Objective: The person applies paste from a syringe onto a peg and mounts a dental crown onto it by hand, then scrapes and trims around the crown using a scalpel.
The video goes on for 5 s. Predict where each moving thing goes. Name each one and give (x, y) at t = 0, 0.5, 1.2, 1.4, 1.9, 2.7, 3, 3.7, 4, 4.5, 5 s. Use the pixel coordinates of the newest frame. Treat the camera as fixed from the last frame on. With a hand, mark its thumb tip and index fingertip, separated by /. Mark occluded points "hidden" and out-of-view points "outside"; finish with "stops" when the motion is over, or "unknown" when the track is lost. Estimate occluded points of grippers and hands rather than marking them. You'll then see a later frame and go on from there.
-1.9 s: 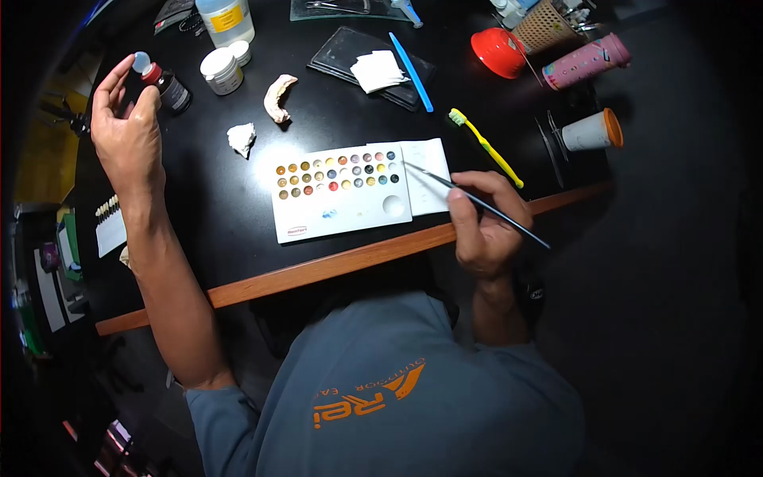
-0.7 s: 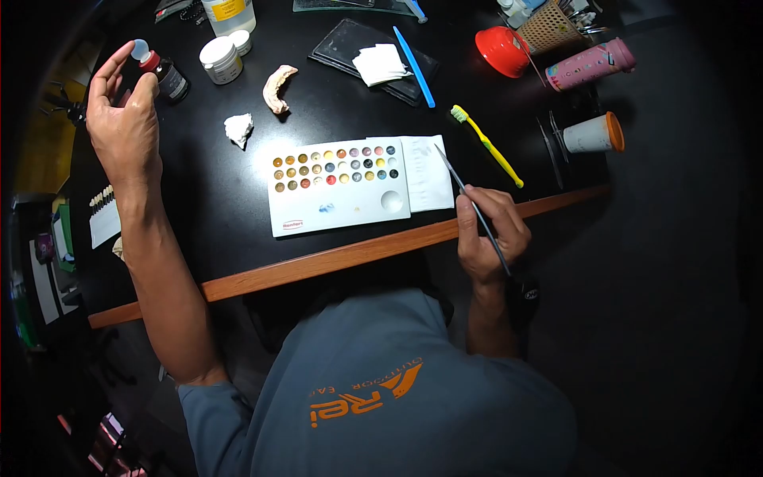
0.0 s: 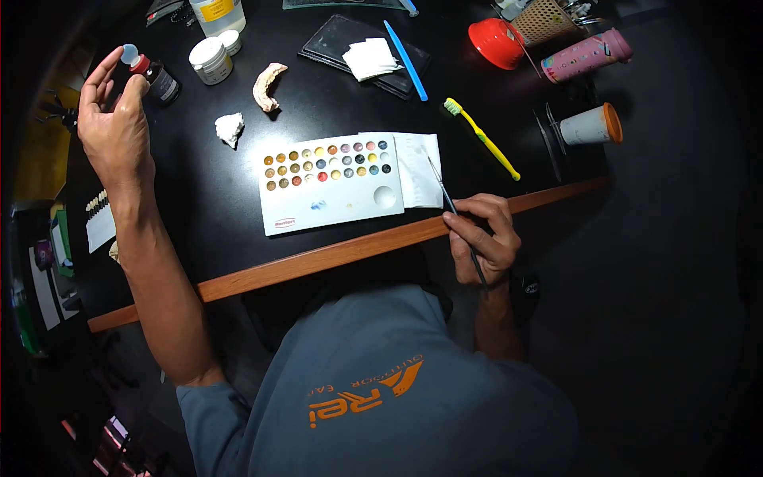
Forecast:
thin dark paintbrush: (455, 215) (473, 180) (470, 208) (473, 212) (466, 218) (475, 220) (472, 211) (444, 191) (432, 176) stops
left hand: (138, 74)/(121, 53) (135, 74)/(116, 54) (130, 73)/(114, 54) (132, 72)/(117, 54) (126, 75)/(109, 53) (224, 80)/(225, 67) (265, 84)/(252, 71) (268, 83)/(261, 73) (266, 82)/(262, 73) (271, 76)/(269, 67) (257, 75)/(261, 61)
right hand: (456, 229)/(448, 214) (428, 168)/(436, 168) (450, 196)/(458, 192) (456, 197)/(465, 198) (455, 205)/(460, 202) (467, 216)/(468, 207) (464, 209)/(465, 199) (447, 189)/(438, 176) (446, 184)/(431, 174) (404, 68)/(401, 64) (376, 45)/(374, 33)

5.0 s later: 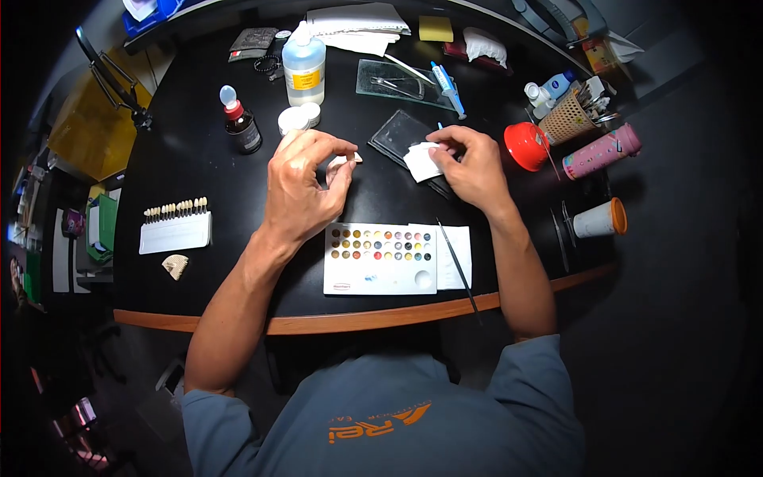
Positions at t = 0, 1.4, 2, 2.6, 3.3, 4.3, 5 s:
small white tissue square: hidden (448, 148) (445, 146) (396, 167) (403, 173) (401, 175) hidden
left hand: (345, 163)/(350, 153) (345, 165)/(349, 157) (384, 184)/(385, 171) (381, 188)/(388, 174) (388, 189)/(395, 170) (387, 185)/(397, 169) (391, 194)/(398, 174)
right hand: (433, 151)/(432, 138) (450, 146)/(447, 141) (439, 138)/(448, 133) (399, 181)/(400, 170) (401, 183)/(408, 173) stops

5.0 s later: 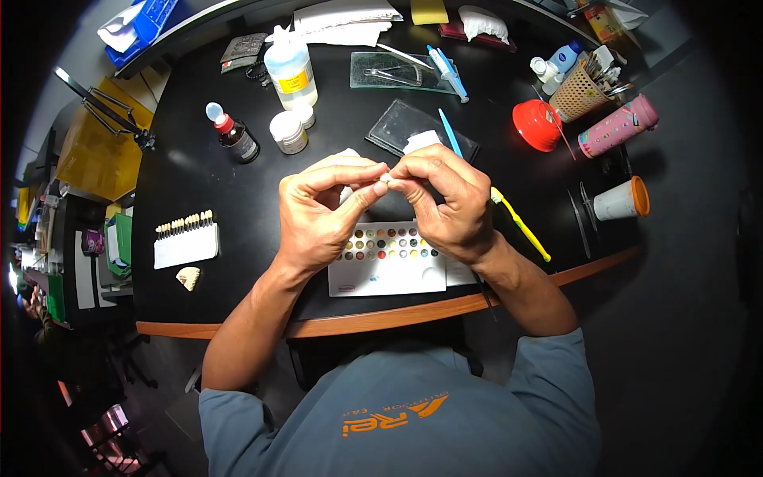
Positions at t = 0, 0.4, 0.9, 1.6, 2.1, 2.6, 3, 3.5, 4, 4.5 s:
small ivory dental crown: (386, 178) (391, 181) (392, 182) (366, 165) (295, 124) hidden hidden hidden (381, 177) (388, 178)
left hand: (383, 193)/(387, 171) (384, 195)/(391, 179) (385, 196)/(389, 178) (362, 175)/(366, 157) (288, 135)/(286, 119) (336, 167)/(338, 155) (361, 198)/(366, 192) (375, 188)/(375, 174) (377, 182)/(379, 172) (385, 190)/(393, 178)
right hand: (392, 181)/(399, 173) (394, 186)/(398, 178) (397, 183)/(398, 174) (419, 156)/(424, 169) (413, 157)/(412, 161) (427, 144)/(425, 158) (426, 142)/(427, 153) (396, 177)/(399, 178) (390, 180)/(381, 179) (397, 181)/(397, 171)

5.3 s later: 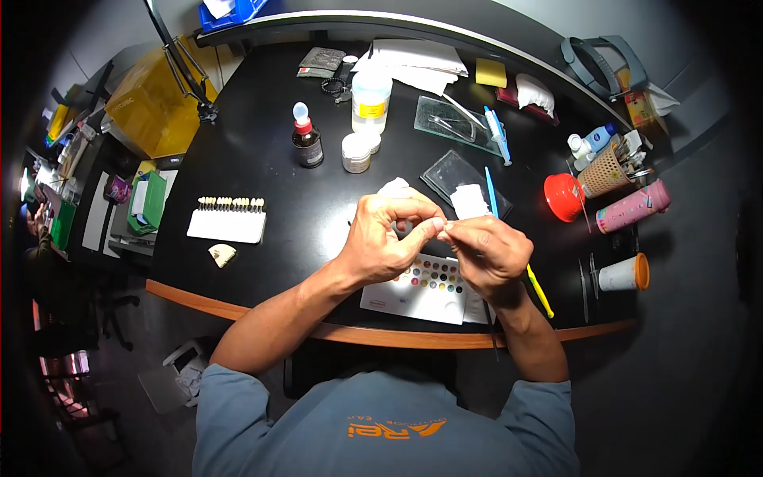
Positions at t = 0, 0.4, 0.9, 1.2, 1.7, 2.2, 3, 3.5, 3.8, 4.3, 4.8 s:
small ivory dental crown: (446, 225) (444, 218) (429, 223) (419, 226) stops
blue and white paste syringe: (498, 135) (498, 135) (495, 124) (495, 123) (481, 153) (444, 207) (477, 192) (471, 222) (469, 232) (468, 212) (445, 195)
small blue syringe cap: (488, 111) (488, 111) (487, 110) (488, 110) (454, 125) (407, 186) hidden hidden hidden (397, 220) (397, 220)
left hand: (436, 223)/(438, 221) (444, 222)/(451, 214) (426, 198)/(429, 197) (429, 206)/(430, 198) (398, 172)/(400, 166) (409, 184)/(408, 179) (402, 200)/(402, 197) (408, 231)/(415, 228) (412, 231)/(417, 229) (400, 192)/(398, 192) (367, 151)/(376, 148)
right hand: (445, 237)/(448, 229) (450, 230)/(451, 221) (503, 126)/(506, 124) (493, 134)/(502, 133) (495, 170)/(492, 169) (472, 215)/(459, 214) (485, 209)/(490, 195) (484, 231)/(483, 217) (481, 238)/(480, 227) (478, 224)/(481, 209) (440, 222)/(448, 221)

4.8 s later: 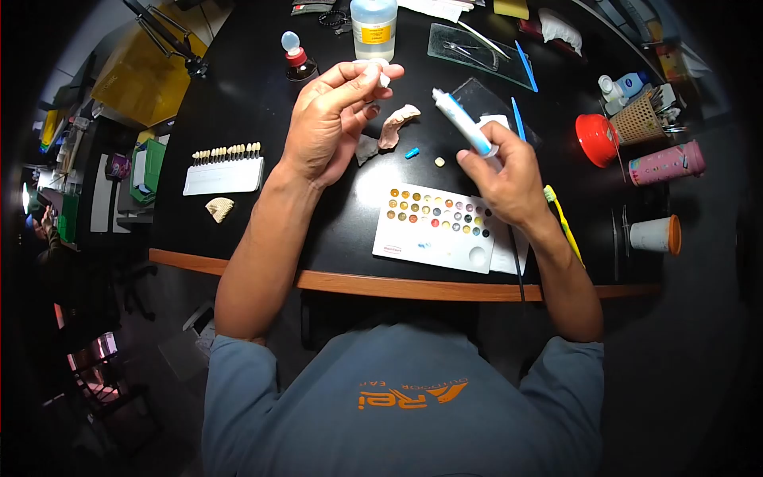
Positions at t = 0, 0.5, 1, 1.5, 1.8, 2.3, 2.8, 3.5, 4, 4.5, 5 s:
small ivory dental crown: (439, 161) (444, 154) (449, 146) (441, 138) (404, 104) (411, 118) (413, 120) (415, 120) (404, 107) (418, 118) (451, 147)
blue and white paste syringe: (467, 124) (448, 136) (520, 122) (510, 114) (478, 126) (474, 144) (476, 146) (475, 146) (541, 102) (557, 131) (560, 141)
left hand: (369, 71)/(380, 69) (370, 73)/(385, 74) (454, 142)/(451, 143) (445, 132)/(447, 129) (408, 98)/(411, 97) (423, 117)/(422, 113) (428, 118)/(425, 117) (428, 119)/(425, 116) (410, 101)/(410, 98) (425, 116)/(422, 113) (461, 146)/(456, 139)
right hand: (463, 155)/(473, 154) (442, 168)/(452, 157) (462, 152)/(502, 149) (490, 152)/(495, 142) (499, 155)/(493, 125) (502, 159)/(490, 141) (508, 155)/(493, 143) (509, 156)/(493, 145) (560, 122)/(552, 105) (547, 125)/(553, 111) (478, 167)/(498, 133)

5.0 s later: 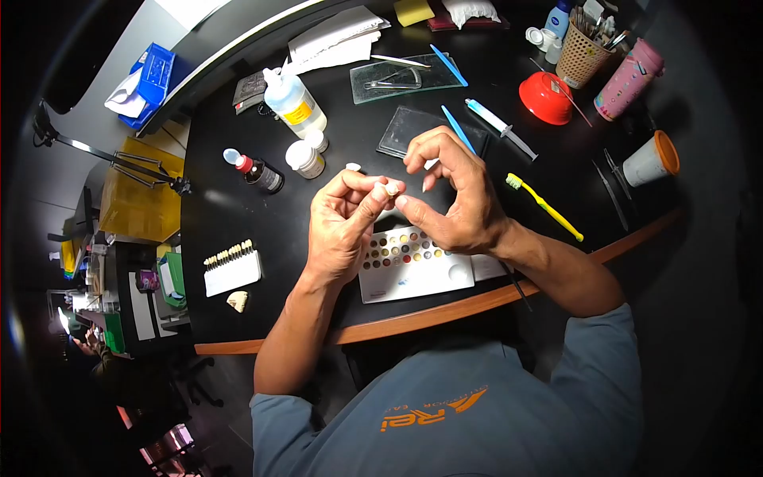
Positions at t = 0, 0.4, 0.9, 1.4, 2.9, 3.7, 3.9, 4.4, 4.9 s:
left hand: (380, 193)/(375, 188) (370, 192)/(375, 183) (367, 190)/(371, 175) (369, 187)/(369, 174) (385, 193)/(387, 180) (389, 200)/(387, 181) (389, 200)/(386, 183) (392, 205)/(390, 188) (391, 205)/(386, 182)
right hand: (404, 203)/(408, 164) (394, 205)/(403, 170) (399, 205)/(402, 196) (407, 183)/(398, 170) (404, 190)/(401, 177) stops

